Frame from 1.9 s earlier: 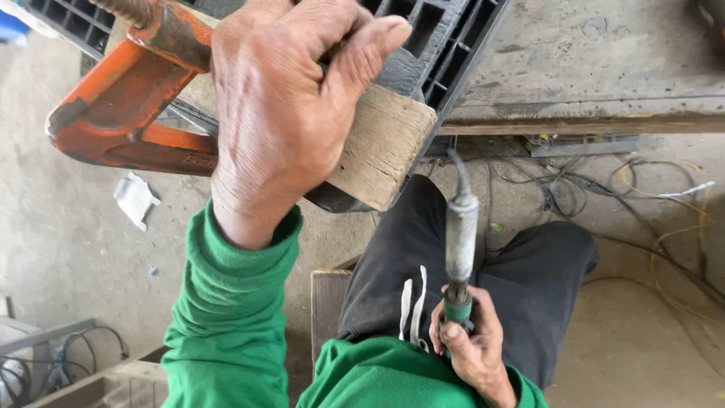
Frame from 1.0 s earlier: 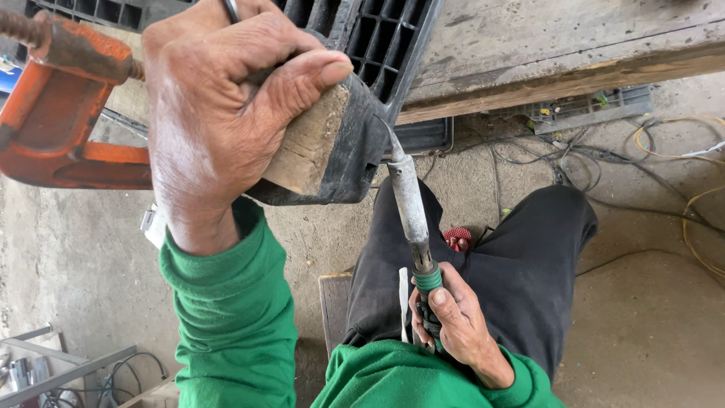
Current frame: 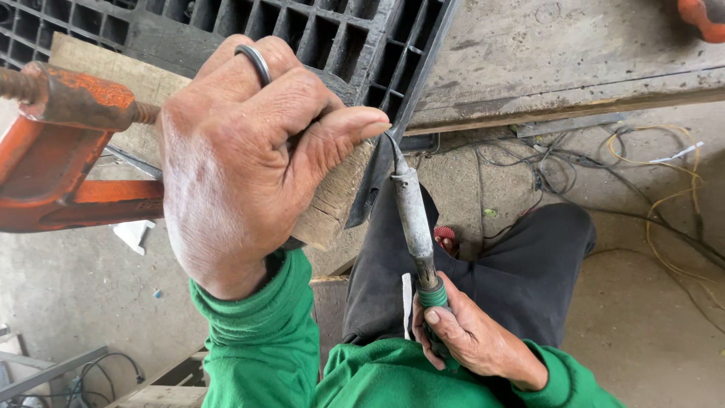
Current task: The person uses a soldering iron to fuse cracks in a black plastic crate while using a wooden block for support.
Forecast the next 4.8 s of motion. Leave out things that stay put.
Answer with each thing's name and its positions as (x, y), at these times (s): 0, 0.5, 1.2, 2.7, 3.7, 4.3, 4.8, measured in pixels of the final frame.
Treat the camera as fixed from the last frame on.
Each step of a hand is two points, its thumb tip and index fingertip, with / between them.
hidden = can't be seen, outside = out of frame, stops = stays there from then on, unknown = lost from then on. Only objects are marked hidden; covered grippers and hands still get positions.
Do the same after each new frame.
black plastic crate: (323, 45) (323, 40) (325, 43) (340, 57) (343, 49) (352, 44) (357, 47)
wooden block: (147, 102) (155, 97) (158, 93) (311, 184) (163, 110) (166, 120) (166, 122)
left hand: (380, 128)/(328, 119) (383, 130)/(324, 123) (379, 140)/(329, 127) (365, 128)/(321, 108) (377, 136)/(318, 131) (386, 138)/(327, 129) (381, 144)/(326, 129)
right hand: (427, 311)/(416, 307) (432, 306)/(415, 303) (429, 306)/(415, 308) (443, 305)/(419, 301) (418, 315)/(402, 317) stops

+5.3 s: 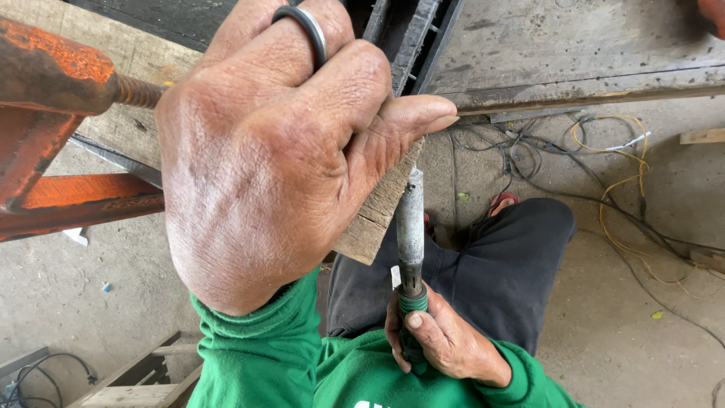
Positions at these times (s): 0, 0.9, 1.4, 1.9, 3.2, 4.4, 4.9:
soldering iron with green handle: (411, 266) (414, 263) (421, 251) (420, 258) (413, 265) stops
black plastic crate: (391, 28) (386, 31) (402, 41) (421, 57) (425, 30) (441, 39) (439, 42)
wooden block: (134, 119) (134, 119) (356, 195) (360, 200) (151, 105) (169, 105) (169, 109)
left hand: (408, 152)/(338, 128) (400, 153)/(338, 134) (413, 135)/(340, 115) (406, 141)/(339, 121) (431, 117)/(361, 103) (432, 135)/(372, 110) (428, 138)/(372, 110)
right hand: (413, 314)/(392, 316) (419, 312)/(400, 311) (436, 312)/(405, 287) (438, 313)/(405, 301) (408, 316)/(391, 319) stops

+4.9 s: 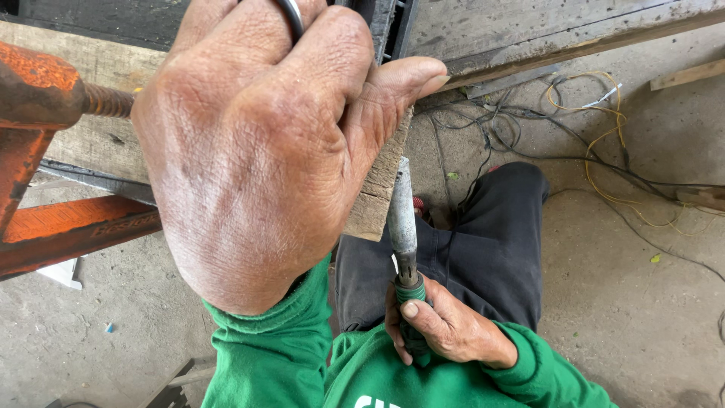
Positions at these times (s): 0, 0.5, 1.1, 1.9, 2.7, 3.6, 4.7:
soldering iron with green handle: (406, 255) (417, 239) (436, 247) (439, 250) (440, 247) (432, 249) (444, 245)
black plastic crate: (379, 23) hidden hidden (463, 30) (458, 21) outside hidden
wooden block: (119, 130) (351, 160) (278, 103) (298, 110) (326, 105) (354, 68) hidden
orange C-clamp: (23, 181) (23, 181) (23, 181) (23, 181) (23, 181) (23, 181) outside
left hand: (389, 118)/(329, 101) (396, 91)/(334, 83) (365, 228)/(331, 139) (356, 234)/(332, 151) (357, 233)/(334, 149) (361, 227)/(341, 157) (327, 221)/(326, 156)
right hand: (408, 302)/(397, 315) (440, 303)/(405, 287) (476, 295)/(427, 301) (476, 294)/(436, 305) (477, 291)/(435, 303) (454, 297)/(429, 303) (457, 293)/(432, 300)

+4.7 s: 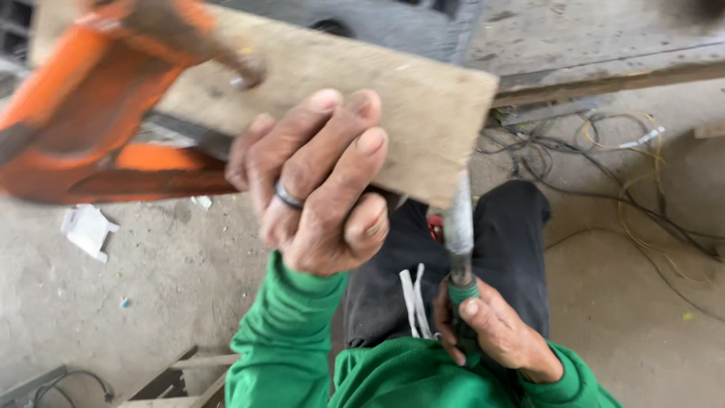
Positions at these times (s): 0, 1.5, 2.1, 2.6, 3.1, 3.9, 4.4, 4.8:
soldering iron with green handle: (460, 255) (438, 253) (441, 252) (451, 244) (475, 266) (485, 265) (476, 261) (479, 256)
black plastic crate: (385, 25) (286, 209) (297, 200) (282, 214) (269, 210) stops
wooden block: (306, 85) (248, 191) (277, 174) (268, 197) (327, 208) stops
orange C-clamp: (91, 113) (88, 131) (88, 130) (91, 166) (166, 211) stops
left hand: (369, 198)/(374, 138) (338, 183)/(349, 142) (343, 185)/(350, 155) (356, 185)/(363, 159) (483, 347)/(494, 300) (489, 331)/(517, 289) (479, 315)/(500, 295) (482, 312)/(503, 284)
right hand: (469, 303)/(441, 309) (445, 304)/(414, 301) (448, 305)/(417, 301) (459, 305)/(429, 296) (487, 325)/(509, 292) (496, 326)/(528, 293) (488, 316)/(511, 280) (487, 311)/(518, 271)

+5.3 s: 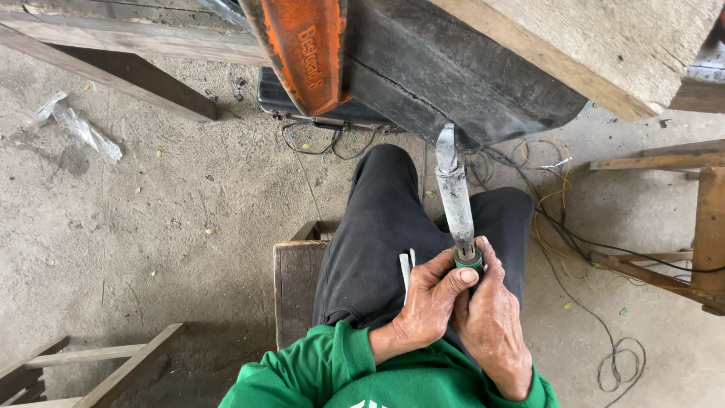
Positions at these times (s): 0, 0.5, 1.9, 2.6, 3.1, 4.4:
soldering iron with green handle: (461, 229) (459, 229) (463, 231) (470, 231) (473, 234) (476, 233)
left hand: (470, 271)/(483, 251) (464, 275)/(471, 259) (494, 282)/(506, 277) (500, 280)/(511, 281) stops
right hand: (458, 283)/(490, 243) (459, 301)/(491, 257) (478, 297)/(499, 260) (482, 297)/(506, 256) (480, 297)/(510, 258) (484, 301)/(516, 260)

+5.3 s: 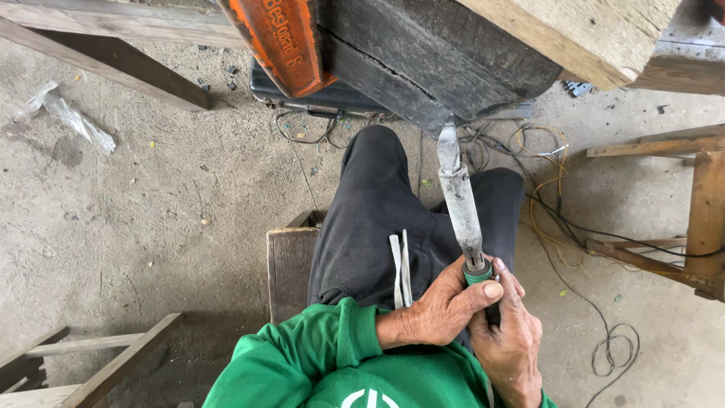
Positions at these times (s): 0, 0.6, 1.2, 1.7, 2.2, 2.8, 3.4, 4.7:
soldering iron with green handle: (468, 232) (468, 241) (475, 245) (477, 245) (478, 245) (471, 237) stops
left hand: (498, 286)/(512, 284) (497, 294)/(500, 299) (503, 296)/(509, 298) (505, 297)/(515, 293) (506, 296)/(514, 288) (501, 285)/(510, 282) (503, 289)/(516, 283) (521, 280)/(522, 285)
right hand: (476, 299)/(505, 262) (481, 314)/(511, 275) (486, 314)/(520, 274) (492, 313)/(523, 274) (494, 311)/(525, 272) (486, 303)/(510, 262) (486, 301)/(508, 264) (495, 293)/(519, 257)

